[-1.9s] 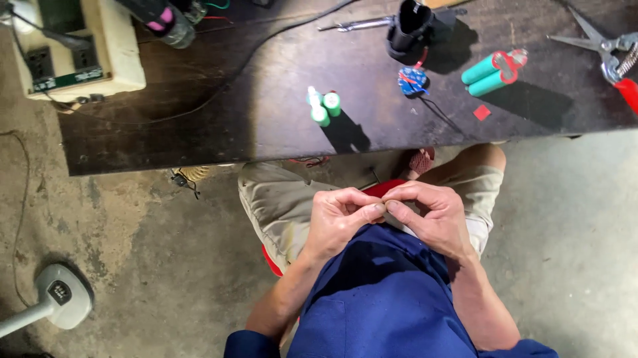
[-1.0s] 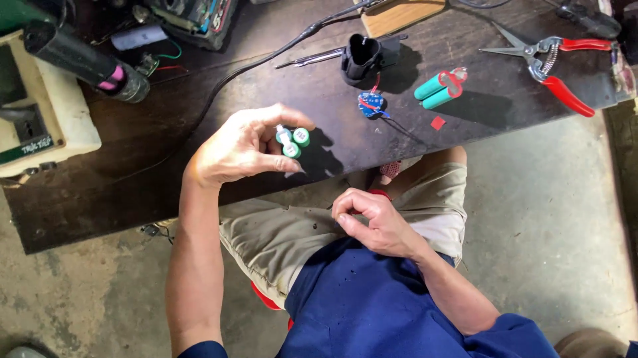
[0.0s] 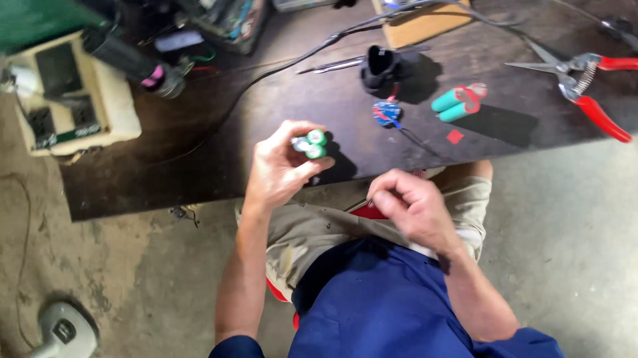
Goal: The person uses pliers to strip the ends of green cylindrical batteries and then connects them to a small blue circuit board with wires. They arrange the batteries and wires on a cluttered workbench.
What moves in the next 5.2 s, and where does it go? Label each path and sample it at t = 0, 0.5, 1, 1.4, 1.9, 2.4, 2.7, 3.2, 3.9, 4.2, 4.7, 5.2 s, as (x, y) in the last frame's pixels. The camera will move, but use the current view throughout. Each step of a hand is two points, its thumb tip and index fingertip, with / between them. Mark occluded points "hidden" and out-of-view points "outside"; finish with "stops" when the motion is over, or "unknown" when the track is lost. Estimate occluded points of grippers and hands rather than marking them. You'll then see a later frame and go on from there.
small dark red insulating paper piece: (370, 203) (319, 137) (314, 133) (315, 133) (314, 136) (311, 137) (312, 136) hidden hidden hidden hidden hidden
left hand: (332, 160)/(321, 128) (328, 163)/(314, 135) (327, 163)/(313, 135) (327, 163)/(315, 136) (327, 165)/(314, 138) (325, 167)/(314, 143) (325, 166)/(313, 142) (319, 168)/(298, 136) (319, 166)/(300, 137) (318, 166)/(290, 138) (320, 166)/(304, 138) (319, 164)/(309, 144)
right hand: (374, 194)/(369, 198) (323, 120)/(320, 127) (316, 122)/(315, 131) (314, 121)/(316, 129) (314, 123)/(317, 132) (315, 128)/(319, 138) (318, 129)/(317, 137) stops

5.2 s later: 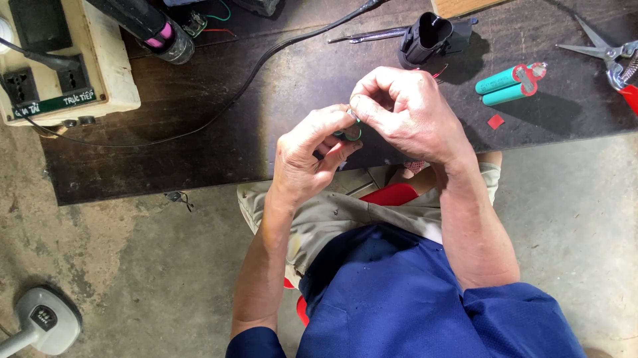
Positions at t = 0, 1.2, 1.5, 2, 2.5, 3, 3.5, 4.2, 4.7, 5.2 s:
left hand: (356, 144)/(352, 120) (358, 139)/(349, 110) (356, 139)/(338, 106) (355, 142)/(348, 107) (355, 142)/(349, 103) (353, 139)/(348, 104) (358, 138)/(352, 100) (363, 142)/(351, 99) (360, 150)/(319, 99) (427, 112)/(419, 81)
right hand: (357, 101)/(357, 109) (353, 110)/(352, 103) (354, 111)/(352, 103) (356, 108)/(358, 103) (356, 107)/(358, 102) (356, 109)/(356, 102) (368, 107)/(365, 103) (412, 155)/(412, 158) (411, 157)/(416, 157) (455, 166)/(461, 163)

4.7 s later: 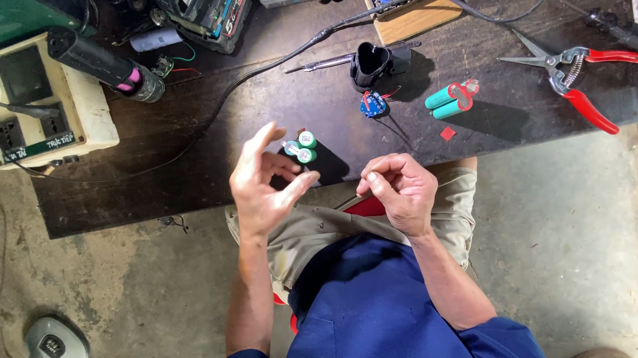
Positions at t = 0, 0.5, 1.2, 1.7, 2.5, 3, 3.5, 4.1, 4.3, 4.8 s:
small blue circuit board with wires: (373, 104) (373, 104) (382, 218) (367, 225) (362, 236) (362, 239) (361, 237) (354, 233) stops
left hand: (314, 172)/(270, 128) (371, 133)/(358, 107) (364, 205)/(370, 206) (353, 222)/(358, 217) (354, 233)/(354, 228) (354, 235)/(354, 230) (352, 234)/(351, 230) (346, 236)/(345, 231) (340, 236)/(343, 230) (339, 237)/(344, 228)
right hand: (367, 174)/(371, 173) (411, 179)/(417, 176) (423, 217)/(425, 211) (379, 227)/(383, 224) (370, 234)/(373, 225) (367, 240)/(370, 230) (363, 235)/(365, 230) (358, 230)/(358, 228) (357, 226)/(355, 227) (357, 227)/(354, 224)

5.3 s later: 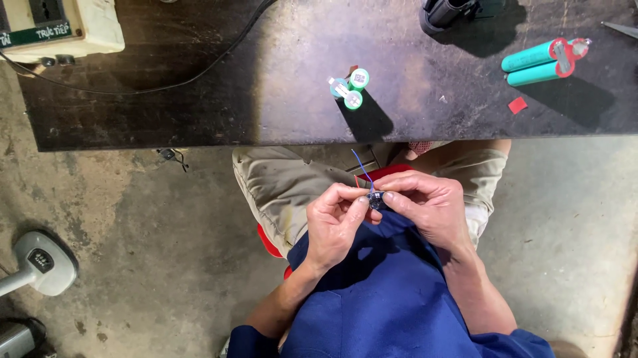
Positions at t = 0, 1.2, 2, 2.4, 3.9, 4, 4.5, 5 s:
small blue circuit board with wires: (376, 200) (407, 77) (354, 87) (356, 82) (376, 92) (377, 91) (371, 91) (357, 89)
left hand: (364, 200)/(368, 192) (334, 129)/(307, 86) (355, 111)/(343, 76) (355, 112)/(345, 72) (364, 108)/(348, 79) (365, 108)/(349, 79) (363, 109)/(347, 76) (360, 111)/(343, 77)
right hand: (381, 197)/(381, 190) (413, 53)/(401, 48) (358, 66)/(350, 69) (359, 60)/(354, 65) (386, 65)/(378, 65) (386, 64)/(379, 63) (377, 63)/(373, 61) (358, 61)/(355, 61)

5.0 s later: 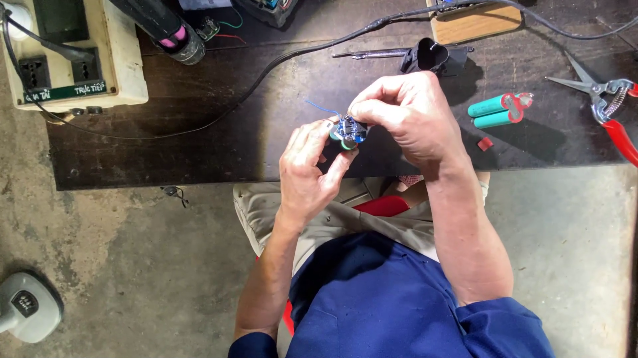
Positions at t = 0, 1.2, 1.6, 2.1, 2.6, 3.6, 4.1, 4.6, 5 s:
small blue circuit board with wires: (351, 129) (411, 147) (431, 168) (412, 164) (396, 127) (380, 117) (380, 117) (406, 132) (360, 161)
left hand: (354, 148)/(339, 120) (355, 155)/(341, 115) (356, 160)/(328, 112) (360, 164)/(369, 115) (358, 155)/(360, 118) (358, 155)/(359, 118) stops
right hand: (351, 107)/(349, 108) (422, 131)/(413, 128) (436, 160)/(433, 153) (416, 153)/(413, 150) (387, 105)/(387, 105) (408, 125)/(406, 127) (376, 127)/(399, 102) (416, 132)/(420, 123) (374, 166)/(376, 157)

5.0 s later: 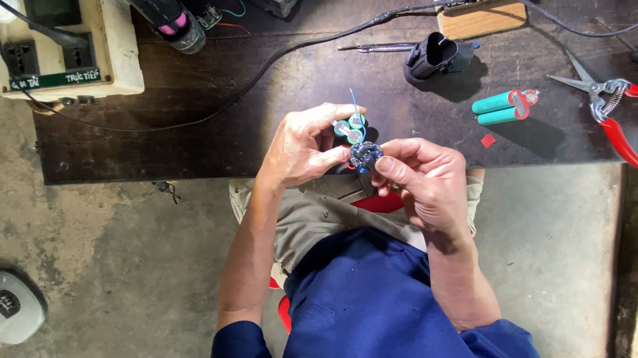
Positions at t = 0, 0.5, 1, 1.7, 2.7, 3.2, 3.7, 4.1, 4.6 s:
small blue circuit board with wires: (365, 156) (363, 137) (352, 133) (359, 148) (357, 150) (360, 149) stops
left hand: (358, 151)/(361, 109) (360, 150)/(364, 109) (358, 150)/(365, 112) (357, 149)/(369, 117) stops
right hand: (380, 161)/(381, 152) (379, 136)/(378, 123) (367, 127)/(367, 121) (375, 145)/(379, 138) (375, 146)/(378, 142) (376, 140)/(381, 137) stops

